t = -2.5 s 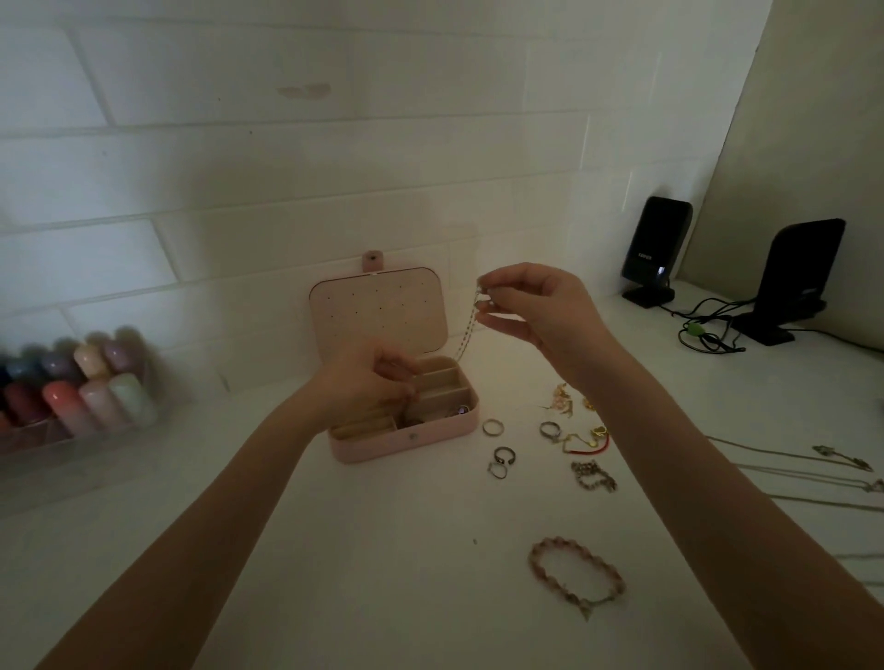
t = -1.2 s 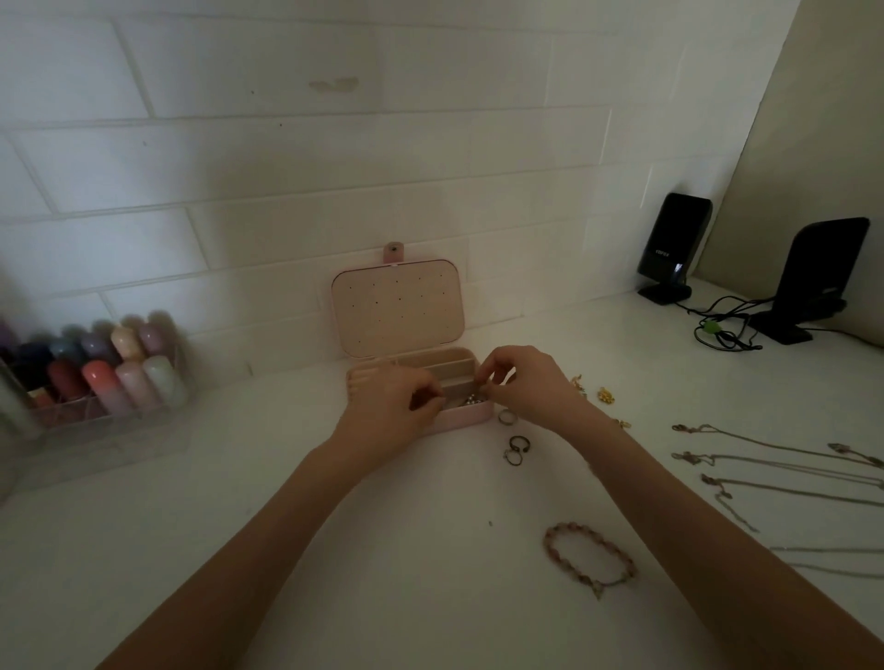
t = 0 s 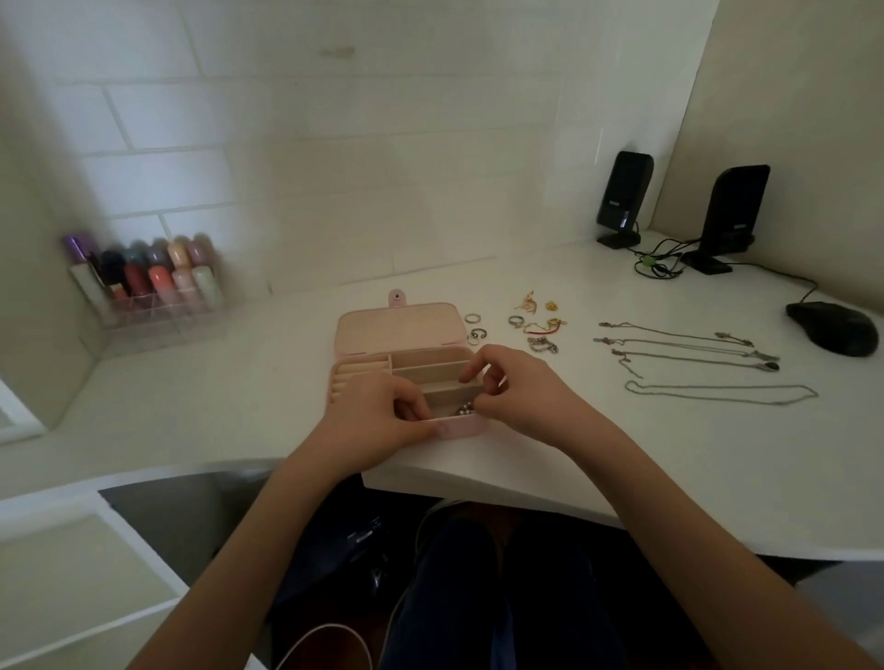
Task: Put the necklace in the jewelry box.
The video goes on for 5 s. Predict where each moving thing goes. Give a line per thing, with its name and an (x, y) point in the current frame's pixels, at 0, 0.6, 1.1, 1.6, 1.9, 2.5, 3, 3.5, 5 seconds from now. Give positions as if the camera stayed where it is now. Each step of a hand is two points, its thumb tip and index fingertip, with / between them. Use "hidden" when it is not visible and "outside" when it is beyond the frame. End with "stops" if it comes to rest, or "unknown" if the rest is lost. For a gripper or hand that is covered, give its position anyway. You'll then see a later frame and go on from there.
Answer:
silver chain necklace: (721, 394) (721, 394) (756, 392) (717, 331) (572, 301) (465, 330) (447, 336) (439, 364) hidden
necklace with dark pendant: (695, 361) (695, 361) (695, 361) (695, 361) (695, 361) (695, 361) (695, 361) (695, 361) (709, 328)
left hand: (446, 427)/(431, 431) (645, 393)/(650, 383) (763, 390)/(748, 352) (716, 331)/(723, 342) (541, 304)/(552, 327) (449, 387)/(460, 374) (438, 404)/(440, 385) (449, 404)/(445, 364) (699, 346)/(698, 328)
right hand: (481, 397)/(465, 380) (756, 362)/(756, 351) (783, 375)/(785, 387) (758, 299)/(771, 284) (644, 272)/(652, 255) (463, 292)/(464, 285) (445, 296)/(447, 289) (456, 321)/(459, 313) (727, 324)/(721, 318)

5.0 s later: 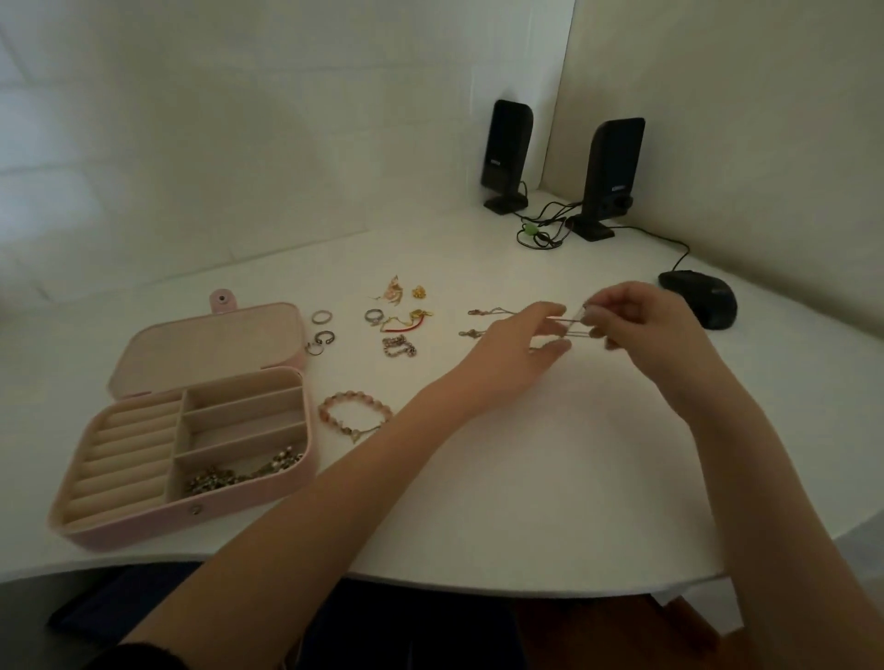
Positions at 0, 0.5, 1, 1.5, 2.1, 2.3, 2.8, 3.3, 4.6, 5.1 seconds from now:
necklace with dark pendant: (569, 321) (490, 348) (318, 285) (228, 384) (171, 430) (162, 407) (225, 467) (226, 480) hidden hidden
thin silver pendant necklace: (477, 333) (477, 333) (477, 333) (477, 333) (477, 333) (477, 333) (477, 333) (477, 333) (477, 333) (557, 331)
left hand: (561, 340)/(563, 317) (495, 304)/(511, 326) (234, 252)/(231, 289) (184, 376)/(175, 412) (202, 432)/(211, 399) (198, 429)/(211, 408) (221, 458)/(219, 449) (210, 448)/(190, 438) (307, 383)/(307, 402) (506, 350)/(515, 347)
right hand: (590, 312)/(584, 306) (498, 267)/(482, 267) (402, 252)/(382, 259) (322, 251)/(297, 261) (182, 297)/(154, 312) (182, 302)/(159, 316) (247, 451)/(267, 434) (258, 446)/(270, 443) (441, 343)/(445, 340) (610, 337)/(619, 340)

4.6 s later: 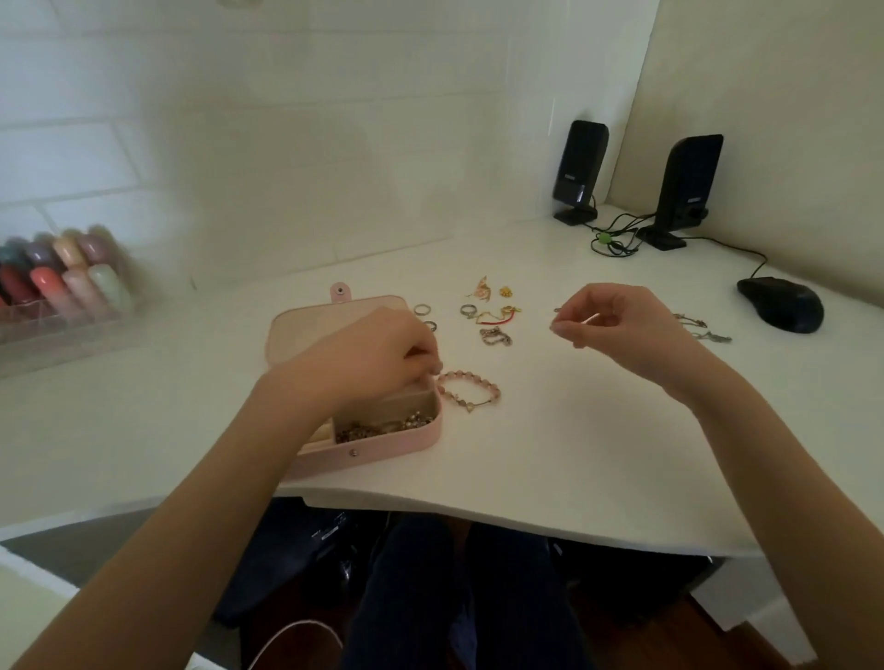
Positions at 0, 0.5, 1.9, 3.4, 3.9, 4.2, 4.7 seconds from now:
thin silver pendant necklace: (702, 336) (653, 323) (518, 290) (382, 425) hidden hidden hidden
thin gold necklace: (688, 322) (688, 322) (688, 322) (688, 322) (688, 322) (619, 309) (607, 295)
left hand: (440, 355)/(436, 372) (601, 340)/(608, 339) (424, 322)/(436, 349) (381, 408)/(376, 410) (474, 338)/(478, 342) (557, 314)/(562, 319) (594, 303)/(585, 266)
right hand: (551, 327)/(554, 325) (695, 335)/(703, 339) (608, 227)/(602, 237) (414, 398)/(421, 399) (572, 310)/(575, 307) (667, 312)/(673, 306) (609, 279)/(607, 278)

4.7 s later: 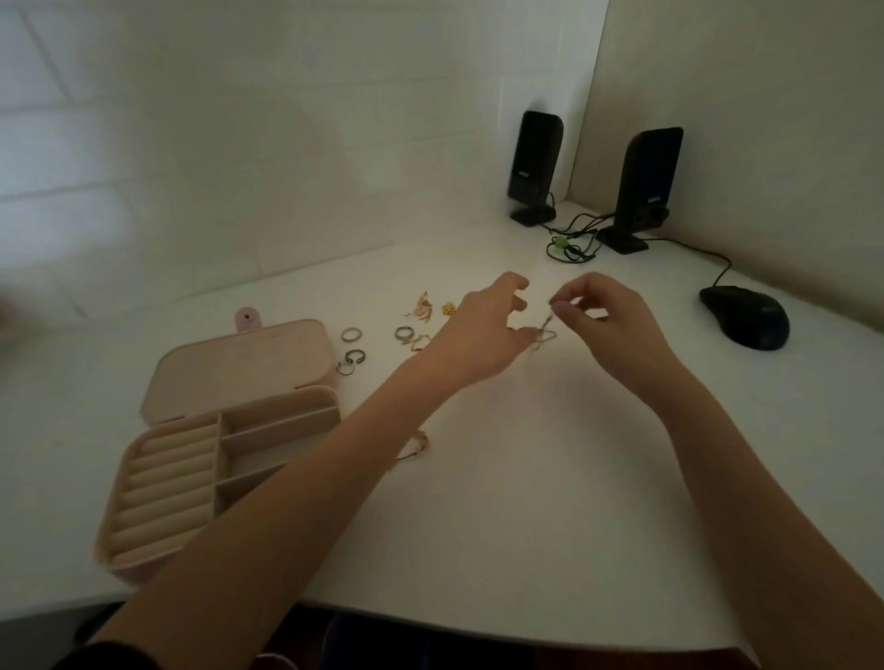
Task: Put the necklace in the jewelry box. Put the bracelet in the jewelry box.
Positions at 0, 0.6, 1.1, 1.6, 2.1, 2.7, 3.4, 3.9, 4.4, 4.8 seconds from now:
thin gold necklace: (546, 327) (420, 340) (202, 441) (165, 448) (209, 443) (231, 438) (260, 457) (276, 499) hidden hidden
pink bead bracelet: (412, 446) (412, 446) (412, 446) (412, 446) (412, 446) (412, 446) (412, 446) (412, 446) (412, 446) (368, 425)
left hand: (538, 329)/(529, 284) (444, 316)/(469, 332) (237, 328)/(261, 359) (197, 368)/(207, 362) (181, 398)/(187, 397) (257, 486)/(262, 479) (264, 472)/(266, 451) (259, 489)/(260, 478) (279, 444)/(284, 445) (276, 411)/(284, 378)
right hand: (555, 299)/(552, 299) (503, 242)/(489, 229) (385, 269)/(347, 271) (334, 408)/(320, 428) (336, 447)/(348, 436) (282, 379)/(270, 383) (286, 428)/(288, 428) (288, 454)/(291, 440) (399, 409)/(412, 400) (368, 401)/(378, 403)

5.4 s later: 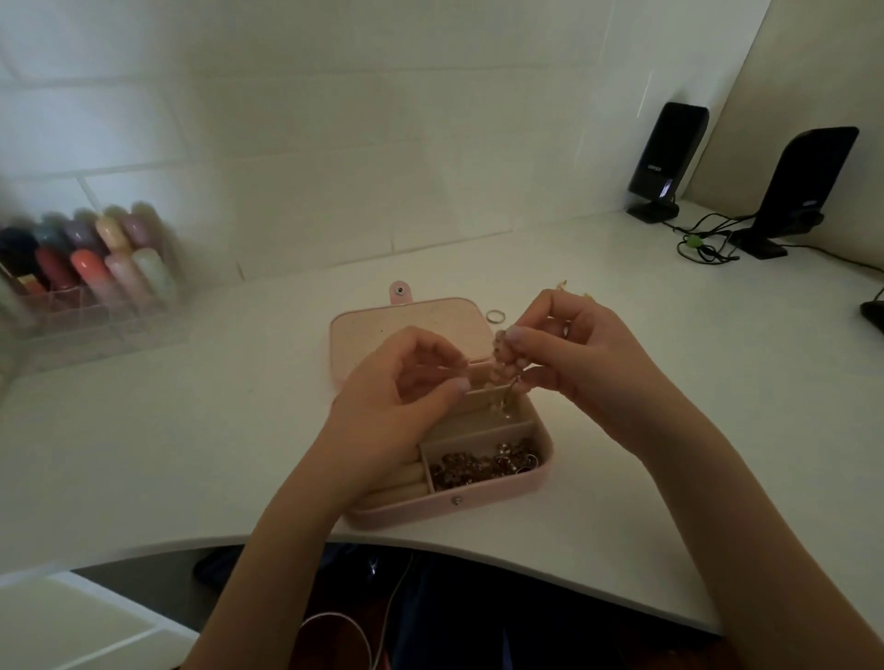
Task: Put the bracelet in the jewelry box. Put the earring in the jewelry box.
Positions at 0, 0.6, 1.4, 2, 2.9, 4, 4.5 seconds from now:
pink bead bracelet: (503, 366) (468, 399) stops
silver chain bracelet: hidden hidden (579, 351) (535, 348) (479, 404) hidden (473, 405)
red cord and gold bracelet: (584, 330) (584, 330) (584, 330) (584, 330) (584, 330) (547, 358) (476, 359)
left hand: (469, 383)/(466, 358) (448, 405)/(449, 406) (438, 393)/(457, 385) (533, 361)/(527, 359) (460, 392)/(456, 400) (530, 345)/(517, 316) (441, 334)/(452, 340)
right hand: (502, 336)/(513, 342) (491, 390)/(504, 389) (575, 354)/(596, 355) (537, 319)/(548, 326) (501, 381)/(506, 381) (545, 310)/(544, 307) (501, 348)/(496, 341)

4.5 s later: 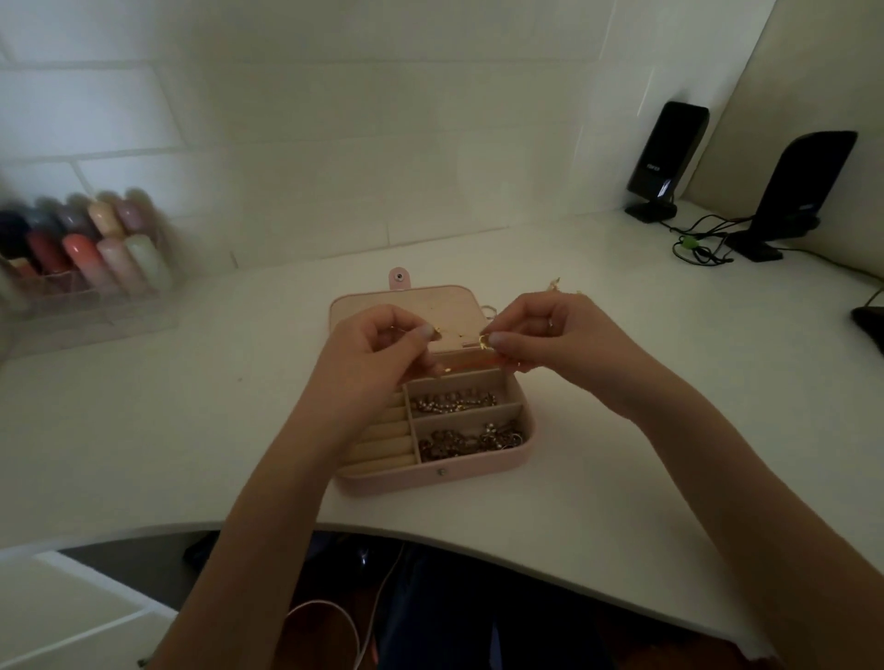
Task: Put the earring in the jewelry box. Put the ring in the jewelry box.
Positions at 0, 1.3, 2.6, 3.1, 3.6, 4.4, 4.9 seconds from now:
pink jewelry box: (424, 394) (424, 394) (424, 394) (424, 394) (421, 387) (396, 370) (389, 390)
red cord and gold bracelet: (463, 354) (466, 390) stops
wide silver ring: (539, 317) (539, 317) (446, 365) (436, 366) (422, 368) stops
dark open ring: (496, 332) (496, 332) (496, 332) (496, 332) (496, 332) (466, 317) (424, 374)
left hand: (427, 327)/(438, 334) (450, 388)/(451, 387) (349, 314)/(320, 289) (430, 377)/(440, 372) (377, 297)/(328, 266) (312, 271)/(330, 262) (320, 268)/(332, 261)
right hand: (488, 343)/(484, 336) (584, 296)/(574, 293) (456, 366)/(458, 358) (465, 382)/(475, 379) (507, 320)/(495, 314) (471, 321)/(467, 312) (475, 328)/(475, 323)

